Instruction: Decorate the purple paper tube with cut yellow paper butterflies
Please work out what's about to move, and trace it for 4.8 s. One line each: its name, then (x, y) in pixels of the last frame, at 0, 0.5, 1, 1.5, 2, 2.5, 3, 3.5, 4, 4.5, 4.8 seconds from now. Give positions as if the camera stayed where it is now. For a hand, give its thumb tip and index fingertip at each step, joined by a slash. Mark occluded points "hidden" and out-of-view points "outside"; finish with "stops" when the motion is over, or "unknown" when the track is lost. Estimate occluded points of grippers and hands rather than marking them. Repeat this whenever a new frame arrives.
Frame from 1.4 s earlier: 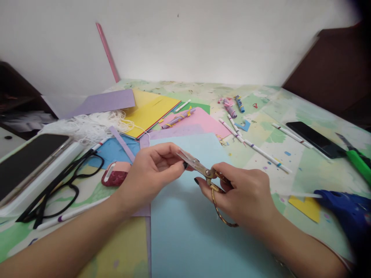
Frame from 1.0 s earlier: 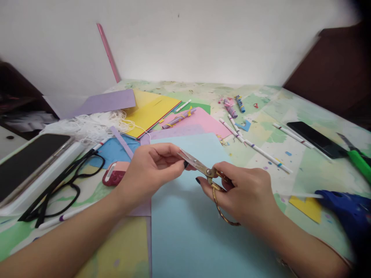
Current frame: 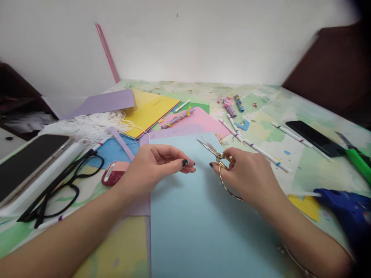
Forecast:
small light blue paper cutout: (189, 162) (191, 165) (198, 173) (198, 174) (202, 179) (204, 184) (204, 189) (201, 180) (199, 175) stops
left hand: (188, 160)/(190, 163) (190, 162)/(193, 165) (199, 171)/(200, 175) (199, 175)/(201, 177) (203, 179)/(205, 181) (204, 182)/(206, 187) (205, 188)/(206, 190) (204, 181)/(205, 184) (204, 180)/(203, 179) (201, 187)/(202, 181) (201, 182)/(202, 180)
right hand: (218, 163)/(223, 164) (226, 157)/(222, 154) (200, 174)/(203, 176) (199, 178)/(202, 176) (204, 183)/(205, 181) (204, 186)/(207, 184) (206, 192)/(207, 188) (205, 182)/(205, 182) (204, 177)/(201, 178) (203, 179)/(203, 181) (203, 178)/(203, 180)

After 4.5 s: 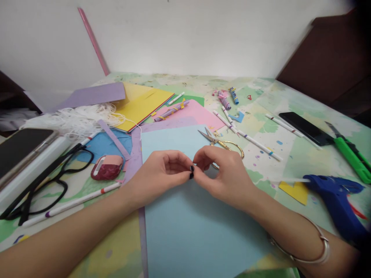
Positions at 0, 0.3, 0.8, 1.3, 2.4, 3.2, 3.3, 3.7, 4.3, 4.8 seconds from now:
small light blue paper cutout: (193, 166) (193, 166) (191, 163) (189, 164) (190, 163) (143, 114) (138, 109) (131, 105) (181, 151) (196, 175)
purple paper tube with yellow butterflies: (171, 111) (171, 111) (171, 111) (171, 111) (171, 111) (157, 114) (159, 112) (169, 106) (213, 224) (205, 251)
left hand: (194, 177)/(195, 171) (195, 172)/(195, 170) (192, 161)/(197, 163) (192, 163)/(196, 165) (190, 165)/(191, 167) (144, 111)/(146, 115) (138, 107)/(141, 111) (132, 102)/(138, 107) (178, 146)/(179, 149) (195, 172)/(195, 175)
right hand: (196, 169)/(197, 170) (196, 168)/(196, 170) (199, 162)/(194, 164) (195, 165)/(193, 167) (196, 163)/(195, 165) (164, 112)/(164, 110) (161, 108)/(165, 105) (169, 94)/(172, 95) (219, 219)/(225, 161) (214, 252)/(210, 179)

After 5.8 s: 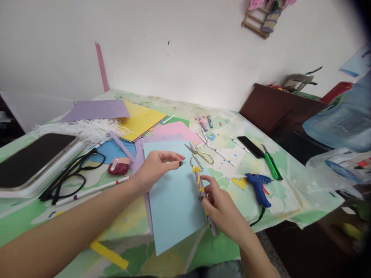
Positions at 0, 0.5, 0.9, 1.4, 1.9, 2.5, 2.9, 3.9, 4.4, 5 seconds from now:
small light blue paper cutout: (184, 162) (187, 169) (190, 174) (195, 174) (192, 172) (191, 172) (189, 176) (186, 168) (190, 170) hidden
purple paper tube with yellow butterflies: (204, 200) hidden hidden hidden hidden hidden (213, 200) stops
blue hot glue gun: (258, 185) (258, 185) (258, 185) (258, 185) (258, 185) (258, 185) (258, 185) (258, 185) (264, 183) (272, 181)
left hand: (184, 163)/(182, 166) (187, 170)/(186, 172) (188, 176)/(190, 177) (184, 171)/(186, 183) (193, 173)/(194, 173) (190, 172)/(191, 174) (190, 176)/(187, 178) (186, 169)/(187, 170) (190, 170)/(191, 172) (186, 180)/(196, 179)
right hand: (205, 198)/(198, 180) (198, 176)/(194, 174) (192, 174)/(191, 175) (197, 175)/(194, 174) (195, 172)/(193, 169) (196, 175)/(191, 167) (204, 160)/(203, 158) (230, 170)/(229, 170) unknown

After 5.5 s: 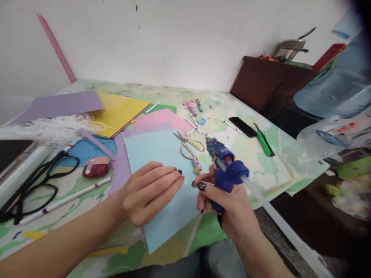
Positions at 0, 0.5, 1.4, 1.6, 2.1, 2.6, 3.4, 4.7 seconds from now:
small light blue paper cutout: hidden (186, 184) (184, 184) (184, 185) (176, 168) (174, 164) stops
blue hot glue gun: (225, 168) (212, 166) (210, 165) (208, 165) (227, 170) (217, 197) (214, 199) (215, 199)
left hand: (170, 191)/(191, 184) (170, 197)/(194, 189) (185, 180)/(183, 186) (185, 181)/(182, 187) (176, 168)/(175, 173) (171, 163)/(171, 165) stops
right hand: (200, 183)/(205, 181) (189, 183)/(195, 177) (187, 186)/(203, 176) (187, 186)/(201, 175) (209, 179)/(206, 178) (201, 209)/(200, 222) (199, 206)/(199, 214) (199, 206)/(202, 219)

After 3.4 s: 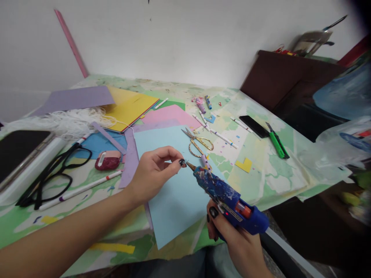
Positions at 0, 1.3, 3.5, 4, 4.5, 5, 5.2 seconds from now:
small light blue paper cutout: (185, 162) (185, 162) (179, 166) (179, 154) (180, 152) (195, 171) (203, 176)
purple paper tube with yellow butterflies: (206, 164) (206, 164) (206, 164) (206, 164) (219, 185) (217, 206) (215, 213)
blue hot glue gun: (228, 201) (229, 201) (279, 172) (257, 176) stops
left hand: (182, 162)/(183, 163) (182, 160)/(183, 163) (181, 163)/(176, 169) (177, 154)/(177, 156) (177, 153)/(176, 155) (189, 172)/(186, 175) (195, 179)/(194, 180)
right hand: (210, 206)/(209, 215) (210, 207)/(212, 220) (265, 179)/(272, 176) (227, 212)/(229, 205) (225, 209)/(220, 193) (211, 243)/(208, 224) (211, 251)/(206, 228)

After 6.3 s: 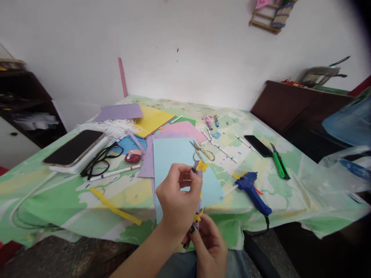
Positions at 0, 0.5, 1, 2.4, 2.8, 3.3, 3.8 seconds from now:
left hand: (193, 171)/(192, 174) (194, 169)/(193, 173) (196, 176)/(196, 171) (199, 176)/(198, 163) (200, 176)/(196, 166) (199, 178)/(198, 170) (199, 180)/(202, 170)

